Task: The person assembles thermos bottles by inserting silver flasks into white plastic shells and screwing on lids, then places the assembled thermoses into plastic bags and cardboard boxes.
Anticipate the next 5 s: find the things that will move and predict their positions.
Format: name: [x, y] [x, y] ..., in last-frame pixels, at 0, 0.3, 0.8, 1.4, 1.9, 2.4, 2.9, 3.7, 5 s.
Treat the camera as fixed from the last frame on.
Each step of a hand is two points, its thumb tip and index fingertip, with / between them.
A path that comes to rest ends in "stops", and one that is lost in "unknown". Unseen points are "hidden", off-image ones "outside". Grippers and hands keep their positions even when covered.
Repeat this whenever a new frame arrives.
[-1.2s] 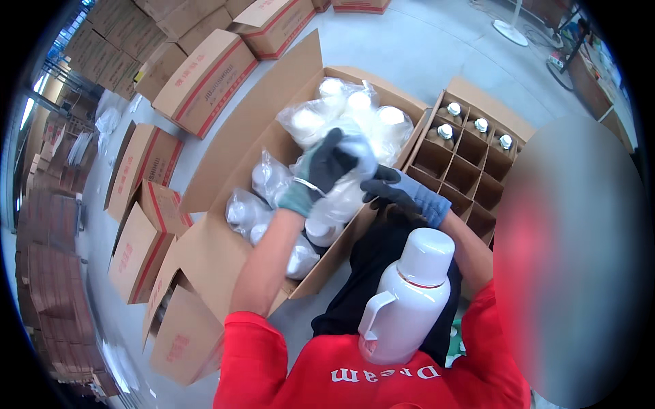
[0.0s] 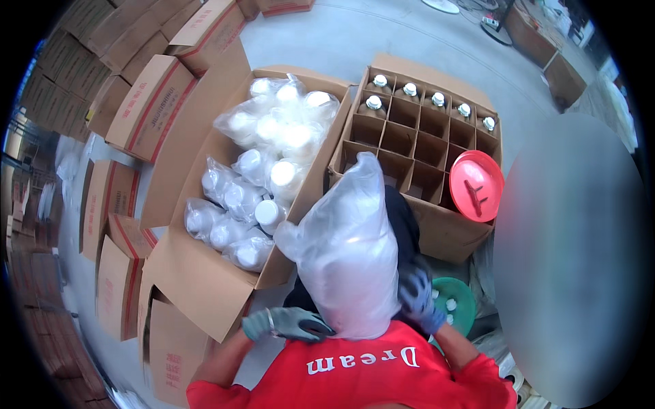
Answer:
white thermos with handle and cap: [350, 268] [348, 266] [204, 175] [230, 153] stops
clear plastic bag: [343, 245] [344, 256] [201, 177] [229, 150] stops
white plastic thermos shell: [271, 217] [271, 217] [271, 217] [271, 217] [278, 223] [273, 162] [369, 245] [362, 186] [332, 270]
white thermos cup cap: [267, 212] [267, 212] [267, 212] [267, 212] [276, 222] [243, 237] hidden hidden hidden
left hand: [314, 333]/[323, 328] [313, 268]/[309, 252] [215, 208]/[214, 205] [274, 189]/[264, 187] [283, 196]/[280, 193] [228, 195]/[235, 179] [340, 219]/[351, 201] [333, 152]/[340, 145] [303, 240]/[291, 216]
right hand: [399, 299]/[398, 290] [397, 335]/[393, 322] [289, 195]/[279, 182] [312, 213]/[305, 202] [321, 215]/[314, 199] [338, 176]/[345, 152] [396, 214]/[392, 206] [371, 107]/[375, 90] [398, 306]/[393, 285]

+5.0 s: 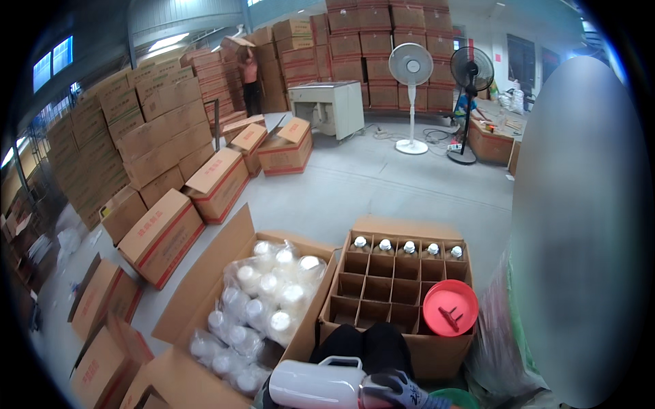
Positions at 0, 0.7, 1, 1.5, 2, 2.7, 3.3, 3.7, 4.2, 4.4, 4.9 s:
white plastic thermos shell: [319, 387] [312, 382] [321, 364] [353, 316] [345, 300] [389, 320] [364, 317] [368, 315] [374, 326] [348, 334] [320, 350]
silver glass flask with stopper: hidden [347, 387] [348, 360] [382, 301] [362, 294] [414, 320] [383, 313] [406, 329] [393, 330] [365, 334] [337, 346]
left hand: [295, 373]/[285, 354] [294, 392]/[294, 374] unknown
right hand: [379, 408]/[369, 390] [399, 341]/[402, 309] [347, 389]/[337, 342] [359, 320]/[380, 277] [344, 318]/[356, 277] [392, 343]/[416, 291] [371, 345]/[371, 293] [383, 350]/[411, 301] [369, 356]/[385, 312] [347, 355]/[360, 319] [325, 362]/[335, 339]

